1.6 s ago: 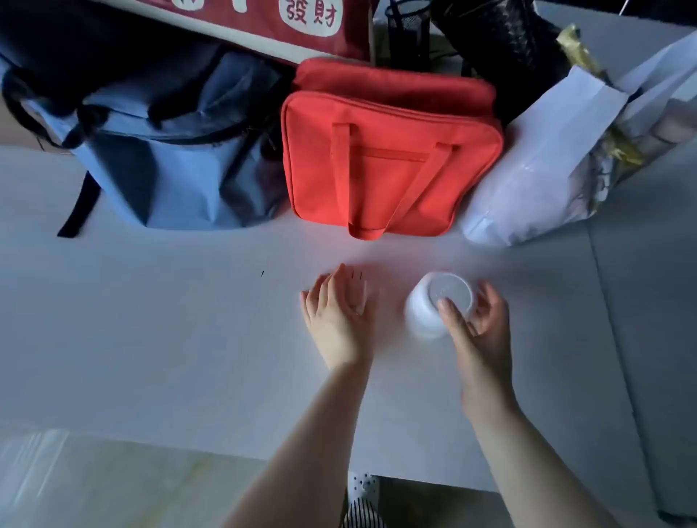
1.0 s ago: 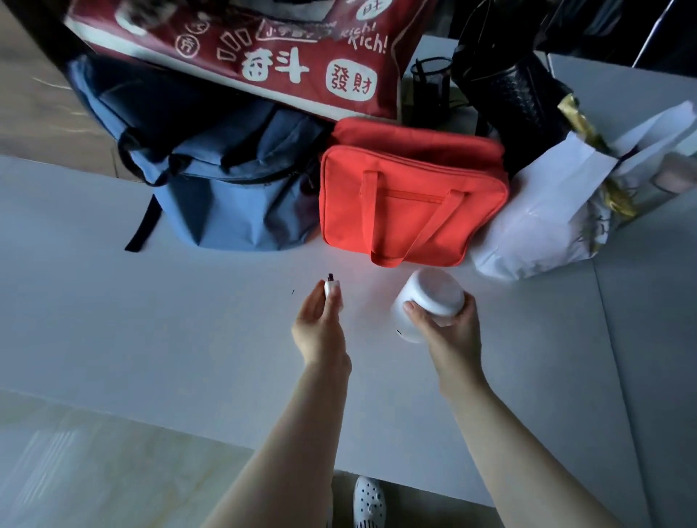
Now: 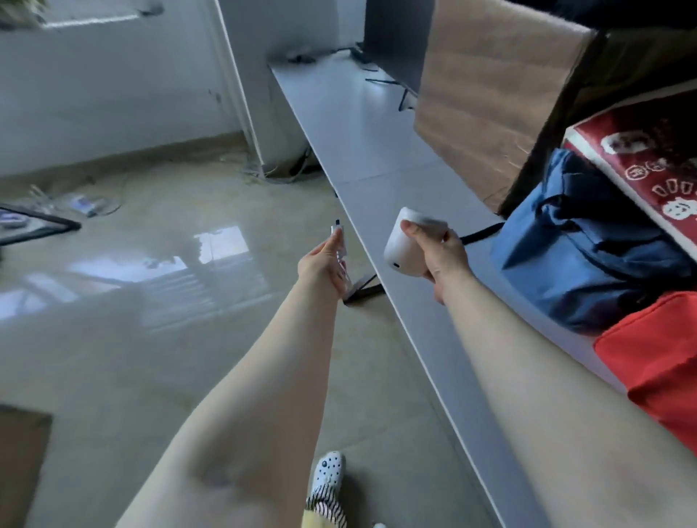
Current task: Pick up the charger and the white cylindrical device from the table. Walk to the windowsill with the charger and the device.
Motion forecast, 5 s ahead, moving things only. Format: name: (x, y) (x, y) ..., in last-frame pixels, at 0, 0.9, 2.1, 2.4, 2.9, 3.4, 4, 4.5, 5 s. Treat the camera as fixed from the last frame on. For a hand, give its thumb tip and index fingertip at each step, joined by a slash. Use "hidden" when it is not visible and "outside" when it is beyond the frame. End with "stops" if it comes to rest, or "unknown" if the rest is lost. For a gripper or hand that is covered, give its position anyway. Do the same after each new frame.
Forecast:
white charger with cable: (339, 242) (195, 168) (150, 99) (134, 89) (104, 60) (99, 42) (92, 33) (73, 17) (69, 13)
white cylindrical device: (414, 243) (241, 153) (186, 82) (169, 78) (131, 45) (127, 30) (118, 24) (99, 13) (89, 5)
left hand: (344, 227)/(347, 233) (191, 155)/(199, 164) (149, 94)/(151, 97) (132, 85)/(135, 87) (103, 55)/(107, 60) (98, 37)/(101, 44) (90, 27)/(94, 33) (72, 11)/(75, 16) (68, 7)/(71, 14)
right hand: (402, 221)/(422, 221) (233, 141)/(247, 141) (171, 69)/(192, 85) (158, 69)/(175, 78) (120, 34)/(141, 49) (117, 21)/(134, 36) (111, 19)/(124, 28) (92, 7)/(107, 17) (83, 0)/(97, 9)

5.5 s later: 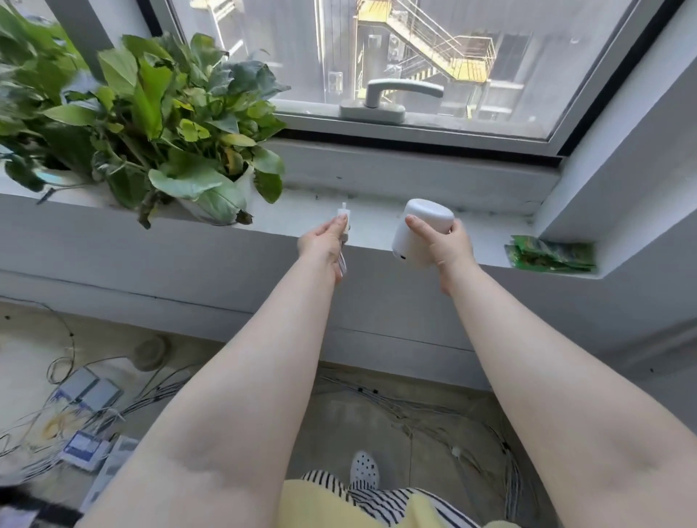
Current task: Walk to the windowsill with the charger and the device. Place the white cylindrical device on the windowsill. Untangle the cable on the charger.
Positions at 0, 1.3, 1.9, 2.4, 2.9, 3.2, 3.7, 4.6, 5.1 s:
white charger with cable: (344, 223) (340, 197) (343, 197) (341, 190) (344, 187) (343, 188) (339, 186) (326, 184) (307, 180)
white cylindrical device: (420, 232) (414, 203) stops
left hand: (347, 215)/(345, 222) (341, 188)/(338, 197) (345, 191)/(342, 196) (339, 175)/(350, 179) (334, 171)/(354, 173) (335, 171)/(351, 178) (332, 170)/(351, 178) (315, 169)/(332, 179) (296, 175)/(324, 177)
right hand: (408, 215)/(429, 215) (392, 208)/(426, 191) (391, 209)/(432, 190) (376, 180)/(375, 177) (352, 214)/(356, 214) (356, 215)/(361, 216) (342, 212)/(342, 214) (357, 216)/(359, 208) (396, 193)/(393, 188)

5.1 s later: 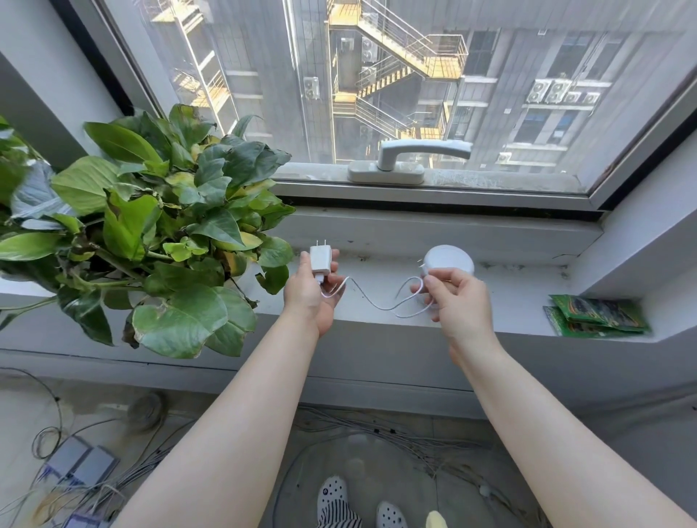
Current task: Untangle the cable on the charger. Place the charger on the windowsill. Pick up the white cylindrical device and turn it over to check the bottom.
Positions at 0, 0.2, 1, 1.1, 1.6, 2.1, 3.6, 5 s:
white charger with cable: (321, 263) (334, 258) (358, 252) (358, 240) (355, 277) (356, 276) (361, 272) (361, 272)
left hand: (306, 254)/(339, 254) (319, 246)/(354, 253) (352, 240)/(366, 246) (353, 231)/(363, 236) (353, 271)/(349, 272) (352, 269)/(346, 272) (443, 284)/(436, 251) (418, 246)/(430, 272)
right hand: (428, 276)/(425, 272) (449, 278)/(442, 274) (388, 268)/(386, 266) (388, 260)/(384, 257) (388, 293)/(386, 292) (389, 288)/(385, 283) (447, 289)/(453, 254) (456, 271)/(427, 269)

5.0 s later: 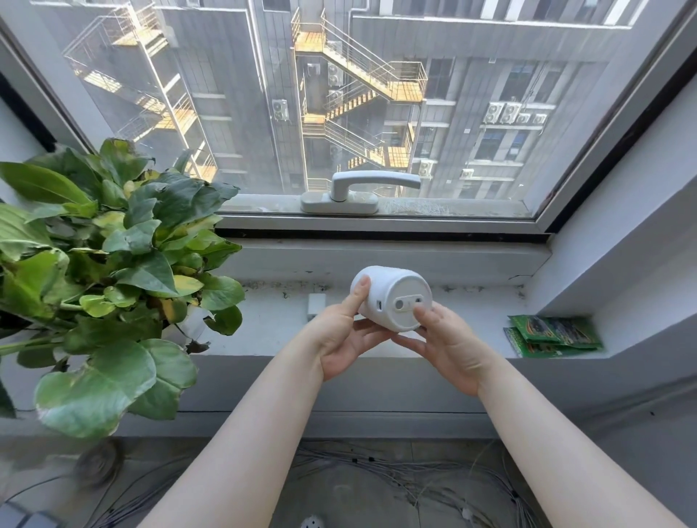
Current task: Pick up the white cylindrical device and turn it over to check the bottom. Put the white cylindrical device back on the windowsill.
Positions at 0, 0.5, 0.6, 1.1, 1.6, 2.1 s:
left hand: (372, 278)/(388, 302) (378, 289)/(377, 297) (375, 291)/(371, 299) (376, 292)/(362, 305) stops
right hand: (409, 306)/(384, 301) (397, 300)/(395, 296) (396, 295)/(394, 295) stops

